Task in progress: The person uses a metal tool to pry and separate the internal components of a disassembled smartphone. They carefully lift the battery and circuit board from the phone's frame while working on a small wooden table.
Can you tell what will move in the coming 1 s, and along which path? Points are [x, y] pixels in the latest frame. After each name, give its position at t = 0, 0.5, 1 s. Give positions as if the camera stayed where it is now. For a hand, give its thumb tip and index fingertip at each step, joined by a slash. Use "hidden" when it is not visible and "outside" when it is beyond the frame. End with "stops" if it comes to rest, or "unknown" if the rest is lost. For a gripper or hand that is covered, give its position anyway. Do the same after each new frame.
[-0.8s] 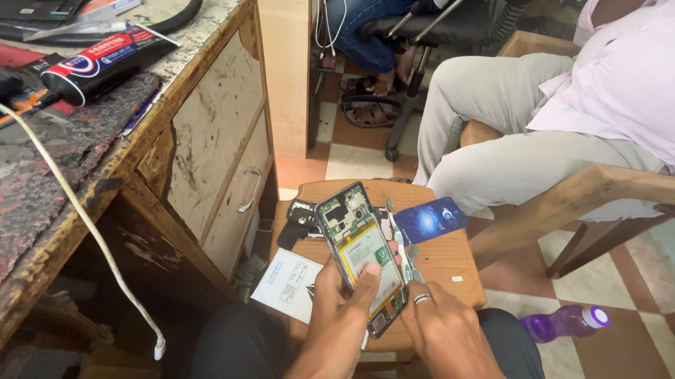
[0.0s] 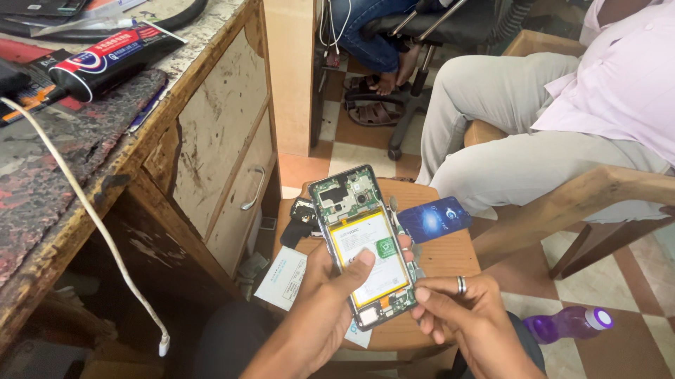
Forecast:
disassembled smartphone: [364, 248] [333, 289] [349, 293]
left hand: [371, 249]/[388, 226] [305, 230]/[340, 239] [336, 229]/[340, 243]
right hand: [425, 297]/[413, 296] [419, 303]/[415, 307] [446, 278]/[443, 269]

